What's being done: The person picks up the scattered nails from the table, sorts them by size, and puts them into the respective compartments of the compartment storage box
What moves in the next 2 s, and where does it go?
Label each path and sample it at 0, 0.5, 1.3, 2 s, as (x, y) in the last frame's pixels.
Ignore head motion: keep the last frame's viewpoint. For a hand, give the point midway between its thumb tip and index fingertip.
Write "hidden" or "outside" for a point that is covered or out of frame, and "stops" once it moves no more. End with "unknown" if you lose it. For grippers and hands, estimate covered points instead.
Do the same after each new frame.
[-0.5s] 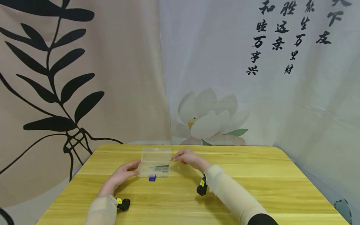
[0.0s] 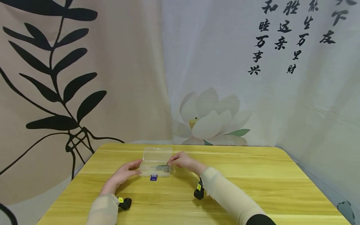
right hand: (165, 164) (162, 167) (166, 163) (197, 154)

